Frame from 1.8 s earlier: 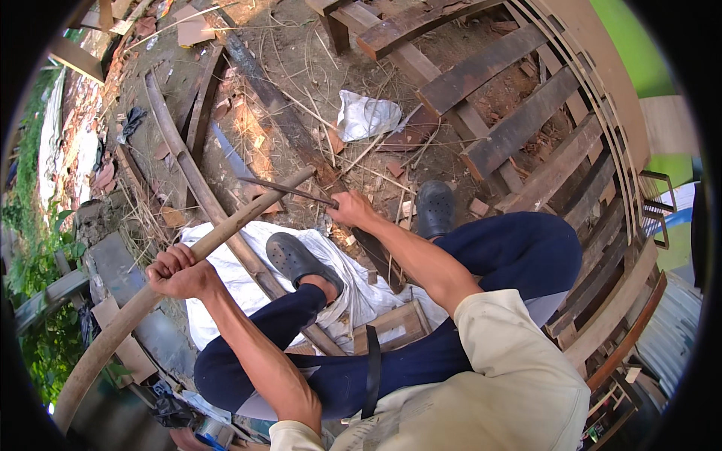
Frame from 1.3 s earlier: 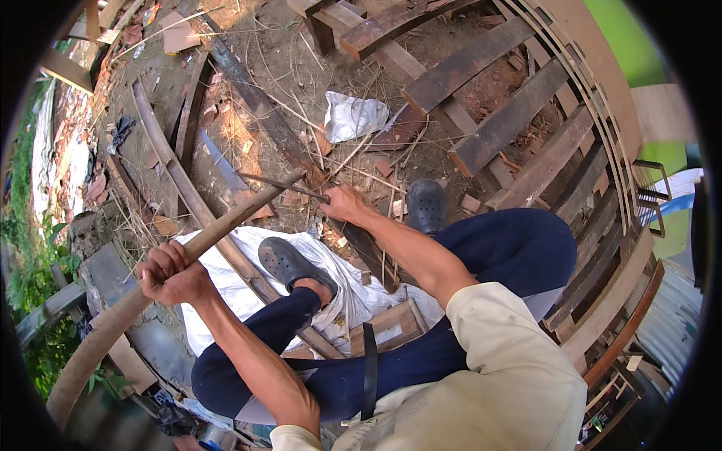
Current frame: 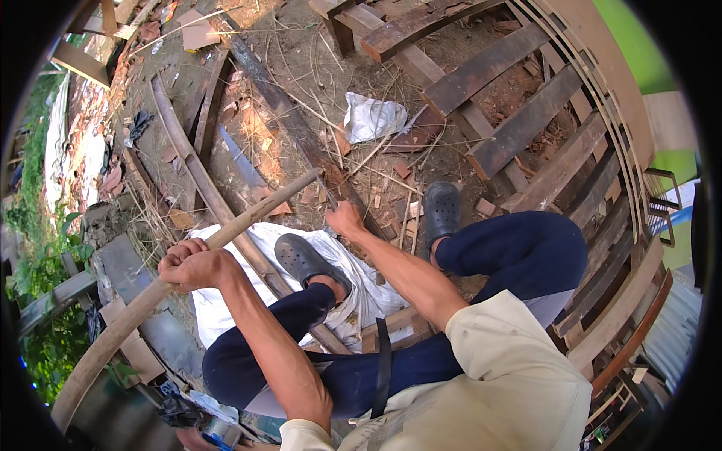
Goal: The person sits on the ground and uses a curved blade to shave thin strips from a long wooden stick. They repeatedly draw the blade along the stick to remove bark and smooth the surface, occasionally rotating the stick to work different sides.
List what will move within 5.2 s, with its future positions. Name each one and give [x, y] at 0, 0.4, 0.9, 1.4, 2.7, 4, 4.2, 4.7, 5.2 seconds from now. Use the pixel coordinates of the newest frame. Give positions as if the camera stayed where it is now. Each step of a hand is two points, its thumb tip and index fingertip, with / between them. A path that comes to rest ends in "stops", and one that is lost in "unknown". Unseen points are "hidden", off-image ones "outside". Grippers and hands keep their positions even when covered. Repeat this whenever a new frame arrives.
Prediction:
dark curved machete blade: [327, 193] [338, 197] [342, 209] [337, 206] [343, 192] [339, 191] [327, 181] [342, 186] [340, 188]
left hand: [163, 258]/[178, 266] [161, 267]/[177, 272] [161, 262]/[180, 263] [163, 259]/[181, 259] [172, 244]/[186, 249] [168, 249]/[184, 257] [170, 248]/[182, 255] [170, 245]/[185, 251] [172, 242]/[192, 253]
right hand: [330, 214]/[337, 214] [344, 226]/[350, 228] [348, 234]/[356, 234] [351, 224]/[359, 225] [350, 214]/[357, 215] [351, 214]/[357, 212] [346, 208]/[352, 209] [351, 211]/[361, 211] [350, 211]/[361, 212]

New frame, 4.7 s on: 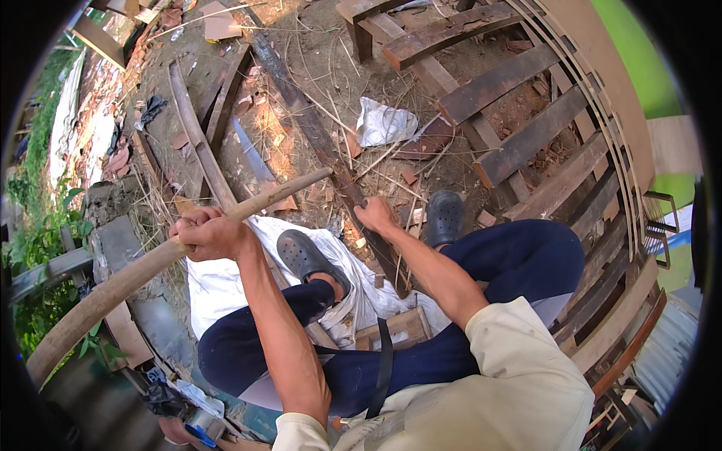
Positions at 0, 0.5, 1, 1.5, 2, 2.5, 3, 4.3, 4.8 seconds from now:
long wooden stick: [237, 213] [236, 212] [240, 210] [239, 215] [237, 226] [232, 226] [226, 228] [234, 227] [234, 227]
left hand: [180, 219]/[195, 227] [183, 216]/[202, 229] [185, 215]/[202, 225] [186, 221]/[200, 231] [185, 239]/[199, 246] [178, 243]/[190, 251] [160, 272]/[181, 246] [182, 288]/[197, 239] [182, 290]/[197, 243]

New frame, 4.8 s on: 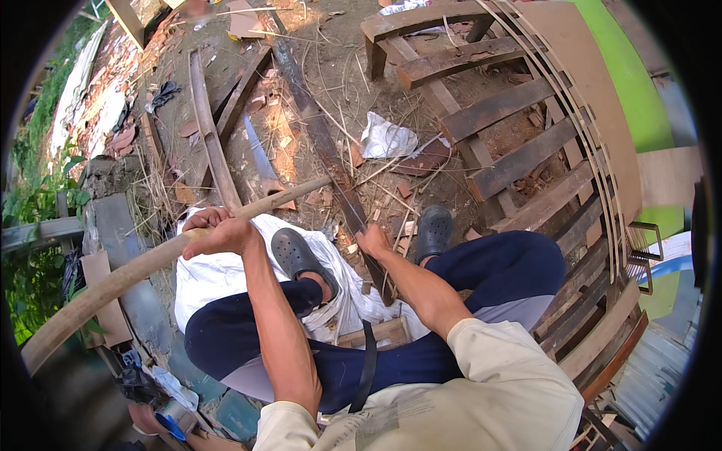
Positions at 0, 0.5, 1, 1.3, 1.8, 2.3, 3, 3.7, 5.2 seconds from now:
dark curved machete blade: [350, 207] [343, 188] [355, 205] [354, 205] [342, 185] [353, 197] [347, 194] [353, 193] [347, 211]
left hand: [184, 265]/[202, 226] [180, 267]/[198, 228] [181, 259]/[202, 221] [181, 250]/[203, 213] [177, 255]/[198, 220] [178, 246]/[199, 211] [174, 269]/[194, 229] [180, 269]/[198, 230] [174, 262]/[193, 222]
right hand: [358, 228]/[364, 228] [351, 219]/[355, 217] [366, 230]/[370, 226] [367, 229]/[372, 224] [353, 212]/[356, 209] [362, 216]/[366, 213] [362, 221]/[368, 219] [361, 219]/[366, 216] [357, 234]/[360, 232]

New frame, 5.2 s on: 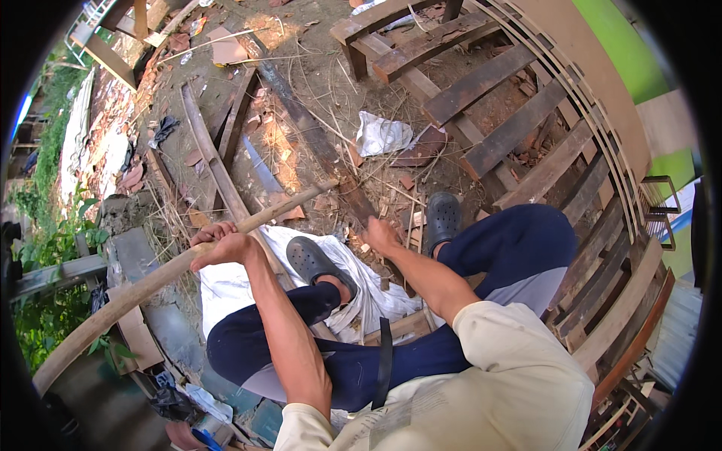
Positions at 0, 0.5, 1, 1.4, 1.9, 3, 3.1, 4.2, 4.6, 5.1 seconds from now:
long wooden stick: [244, 225] [224, 240] [248, 225] [234, 224] [258, 176] hidden hidden [258, 210] [182, 260] [178, 283]
dark curved machete blade: [354, 211] [395, 189] [403, 251] [403, 251] [403, 251] [403, 251] [403, 251] [403, 251] [403, 251] [388, 207]
left hand: [189, 277]/[204, 239] [147, 316]/[155, 283] [162, 264]/[173, 248] [181, 262]/[191, 232] [207, 210]/[220, 165] [51, 132]/[86, 132] [47, 131]/[81, 137] [124, 305]/[146, 280] [108, 322]/[124, 318] [112, 313]/[140, 308]
right hand: [367, 231]/[371, 229] [394, 223]/[403, 220] [450, 99]/[441, 118] [478, 131]/[471, 140] [522, 118]/[509, 121] [412, 159]/[418, 151] [410, 153]/[415, 145] [431, 117]/[399, 113] [349, 176]/[364, 186] [404, 240]/[416, 236]

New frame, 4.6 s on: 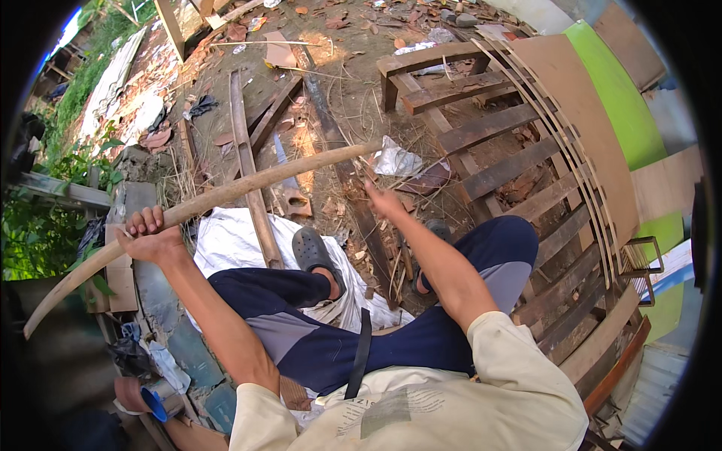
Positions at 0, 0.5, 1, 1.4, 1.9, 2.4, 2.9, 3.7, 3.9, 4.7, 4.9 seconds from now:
long wooden stick: [209, 201] [208, 208] [244, 195] [245, 195] [248, 187] [250, 182] [243, 180] [251, 171] [250, 174] [253, 170] [249, 176]
dark curved machete blade: [402, 245] [390, 221] [370, 203] [359, 209] [361, 206] [344, 206] [359, 206] [363, 204] [324, 175] [361, 210] [319, 176]
left hand: [114, 229]/[133, 230] [135, 208]/[163, 216] [179, 181]/[201, 199] [185, 178]/[198, 202] [192, 166]/[200, 190] [195, 161]/[202, 184] [193, 157]/[202, 182] [200, 145]/[204, 171] [200, 150]/[204, 173] [201, 143]/[210, 168] [196, 151]/[209, 172]
right hand: [364, 185]/[373, 199] [396, 259]/[407, 259] [370, 235]/[375, 239] [356, 240]/[361, 241] [361, 234]/[366, 240] [354, 234]/[357, 234] [358, 235]/[364, 239] [360, 234]/[364, 239] [336, 220]/[343, 226] [353, 236]/[358, 242] [324, 229]/[330, 232]

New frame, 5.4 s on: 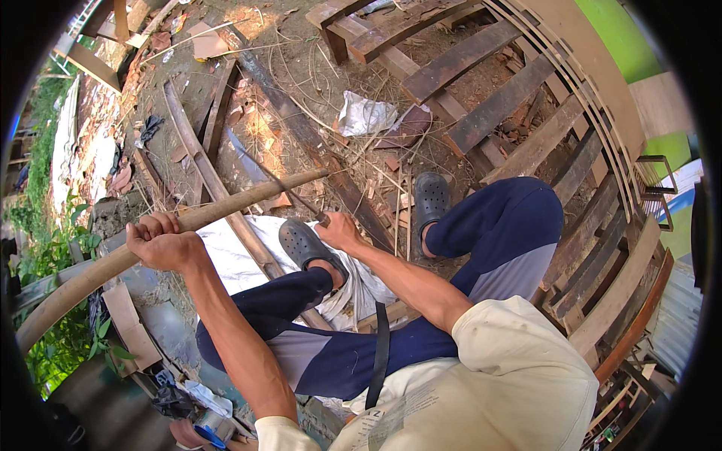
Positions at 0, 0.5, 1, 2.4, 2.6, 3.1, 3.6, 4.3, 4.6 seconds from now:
long wooden stick: [187, 222] [190, 224] [159, 274] [215, 254] [214, 246] [212, 243] [211, 251] stops
dark curved machete blade: [279, 182] [352, 192] [343, 147] [293, 204] [345, 201] [334, 205] [341, 198] [302, 195] [297, 194]
left hand: [126, 227]/[148, 242] [114, 272]/[149, 240] [145, 301]/[168, 255] [143, 338]/[170, 283] [134, 326]/[163, 274] [132, 322]/[164, 271] [128, 325]/[163, 283] stops
right hand: [320, 226]/[326, 223] [377, 225]/[383, 226] [380, 194]/[393, 175] [342, 238]/[346, 234] [357, 226]/[365, 226] [355, 226]/[364, 223] [369, 222]/[370, 218] [361, 210]/[361, 207] [353, 217]/[353, 212]

